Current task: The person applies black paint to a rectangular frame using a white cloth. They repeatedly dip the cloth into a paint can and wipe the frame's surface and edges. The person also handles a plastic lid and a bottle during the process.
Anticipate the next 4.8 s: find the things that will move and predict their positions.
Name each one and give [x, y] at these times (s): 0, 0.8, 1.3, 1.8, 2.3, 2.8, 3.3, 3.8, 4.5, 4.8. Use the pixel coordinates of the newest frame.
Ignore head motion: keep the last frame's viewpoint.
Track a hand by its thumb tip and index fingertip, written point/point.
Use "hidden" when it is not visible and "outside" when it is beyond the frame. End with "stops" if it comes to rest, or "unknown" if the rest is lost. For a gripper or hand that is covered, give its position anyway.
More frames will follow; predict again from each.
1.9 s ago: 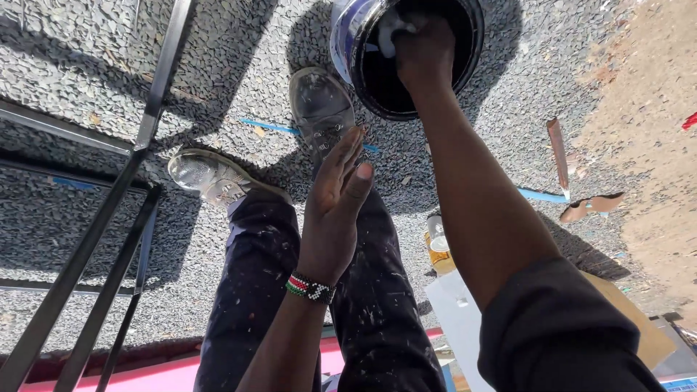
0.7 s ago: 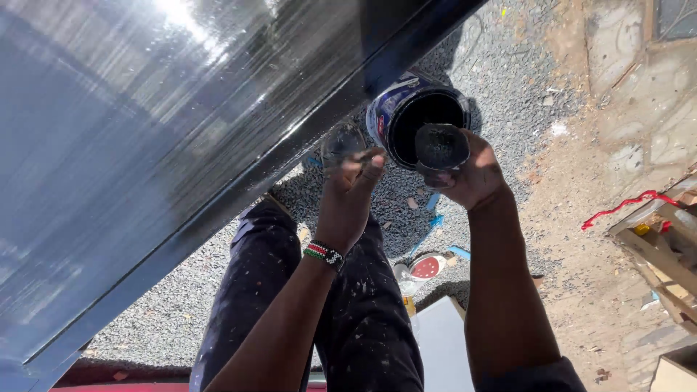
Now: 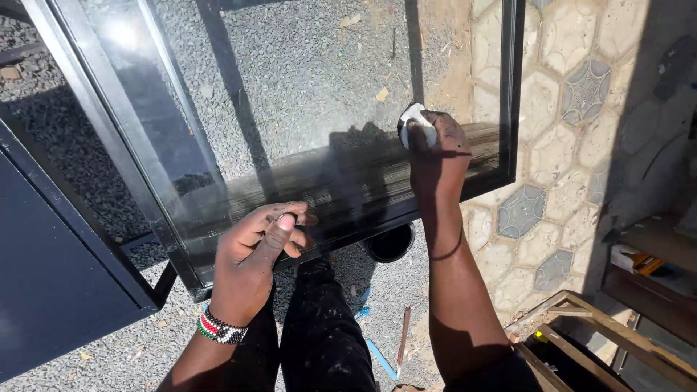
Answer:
paint-stained white cloth: [415, 125] [497, 113] [141, 208] [480, 112] [361, 126] [214, 137] [539, 61] [250, 118] [449, 67] [532, 32]
left hand: [283, 221]/[300, 208] [151, 135]/[172, 129] outside [208, 131]/[229, 127] [10, 154]/[53, 146] [39, 190]/[84, 177] [218, 155]/[235, 150] outside/[30, 226] [261, 183]/[277, 172] [245, 180]/[263, 171]
right hand: [438, 114]/[445, 116] [499, 112]/[506, 109] [156, 212]/[155, 189] [482, 109]/[480, 117] [357, 121]/[358, 118] [220, 139]/[224, 129] [531, 60]/[538, 56] [250, 114]/[254, 108] [459, 61]/[457, 58] [530, 31]/[536, 28]

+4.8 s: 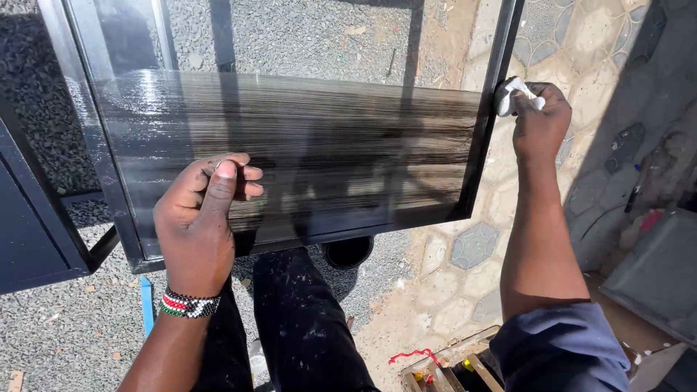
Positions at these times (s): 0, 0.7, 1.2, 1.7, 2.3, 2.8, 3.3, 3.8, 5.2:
paint-stained white cloth: [516, 96] [87, 41] [157, 211] [301, 239] [351, 254] [327, 222] [328, 236] [318, 239] [351, 249]
left hand: [224, 168]/[243, 162] outside outside/[25, 274] [183, 308]/[195, 339] [329, 280]/[325, 280] [338, 285]/[329, 265] [330, 280]/[322, 267] [332, 277]/[326, 268] [325, 256]/[312, 243]
right hand: [515, 94]/[520, 93] [87, 38]/[95, 20] [149, 214]/[156, 203] [302, 244]/[309, 242] [359, 251]/[357, 252] [329, 226]/[330, 229] [343, 235]/[338, 234] [335, 239]/[327, 234] [358, 246]/[355, 243]

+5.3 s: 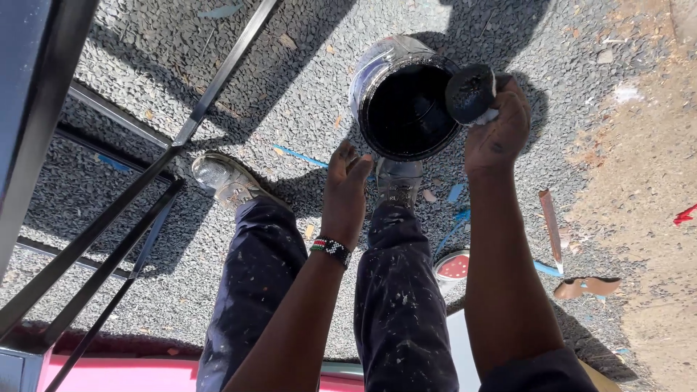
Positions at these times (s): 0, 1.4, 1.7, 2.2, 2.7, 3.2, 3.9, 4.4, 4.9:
paint-stained white cloth: [472, 95] [144, 116] hidden outside hidden outside hidden outside outside
left hand: [367, 158]/[349, 145] outside/[52, 271] outside outside outside outside outside outside outside
right hand: [475, 92]/[470, 92] [163, 145]/[166, 43] unknown

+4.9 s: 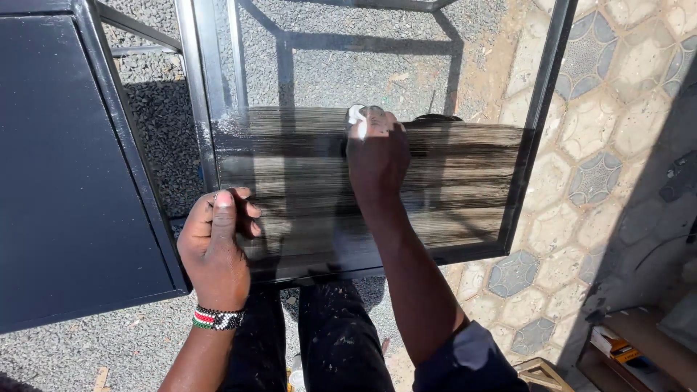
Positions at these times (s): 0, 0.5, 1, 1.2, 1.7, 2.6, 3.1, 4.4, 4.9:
paint-stained white cloth: [357, 120] [508, 118] [172, 100] [255, 90] [573, 102] [190, 38] [313, 209] [401, 253] [424, 291]
open can of black paint: [396, 261] [396, 261] [396, 261] [396, 261] [396, 261] [396, 261] [396, 261] [386, 244] [412, 278]
left hand: [220, 193]/[244, 192] [276, 173]/[296, 172] [129, 190]/[154, 176] [187, 185]/[203, 169] [366, 152]/[368, 134] [79, 221]/[120, 198] [227, 268]/[249, 260] [393, 245]/[370, 234] [399, 273]/[391, 266]
right hand: [359, 115]/[369, 114] [508, 113]/[511, 113] [183, 96]/[190, 90] [260, 97]/[269, 87] [574, 99]/[576, 97] [194, 42]/[189, 25] [329, 197]/[325, 202] [404, 257]/[402, 254] [421, 287]/[421, 289]

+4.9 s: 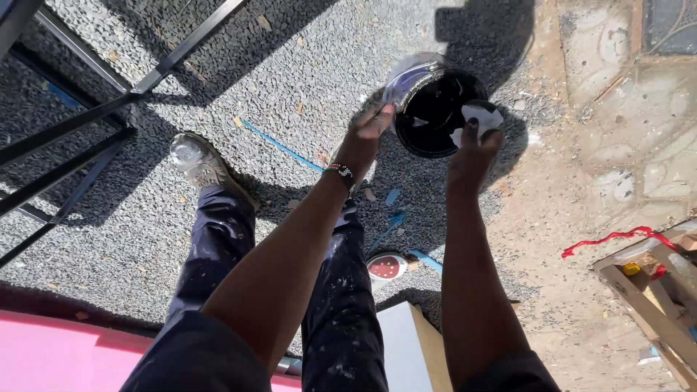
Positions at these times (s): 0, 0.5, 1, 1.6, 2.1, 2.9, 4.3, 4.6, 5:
paint-stained white cloth: [479, 121] [261, 88] [323, 134] [399, 169] [432, 114] [428, 124] [424, 144] [420, 185] [384, 166]
glass-topped table with black metal frame: [76, 76] outside outside [59, 22] outside stops
left hand: [385, 106]/[385, 102] [70, 101]/[76, 56] [145, 119]/[135, 89] [199, 191]/[200, 178] [396, 196]/[394, 169] [406, 188]/[392, 158] [387, 183]/[386, 166] [334, 201]/[348, 185] [171, 224]/[210, 228]
right hand: [469, 116]/[476, 120] [275, 78]/[234, 76] [337, 128]/[293, 109] [399, 172]/[401, 171] [432, 111]/[443, 107] [440, 121]/[438, 119] [437, 121]/[429, 123] [437, 181]/[418, 170] [408, 155]/[388, 125]

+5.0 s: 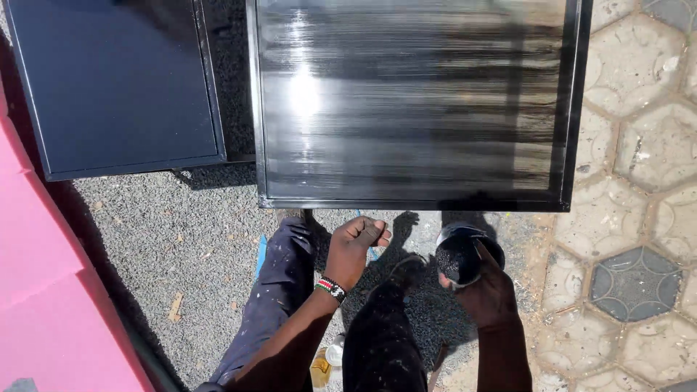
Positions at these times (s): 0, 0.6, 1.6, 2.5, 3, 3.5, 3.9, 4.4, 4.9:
paint-stained white cloth: [458, 259] [380, 198] [415, 129] [375, 25] [542, 36] [259, 23] [604, 19] [305, 23] [510, 12]
left hand: [379, 217]/[389, 231] [289, 143]/[306, 140] [302, 98]/[315, 92] outside outside outside outside outside outside
right hand: [477, 260]/[471, 241] [399, 195]/[384, 188] [428, 135]/[420, 127] [378, 19]/[385, 29] [535, 31]/[547, 33] [273, 26]/[275, 28] [601, 21]/[600, 22] [314, 22]/[321, 19] [510, 3]/[518, 13]

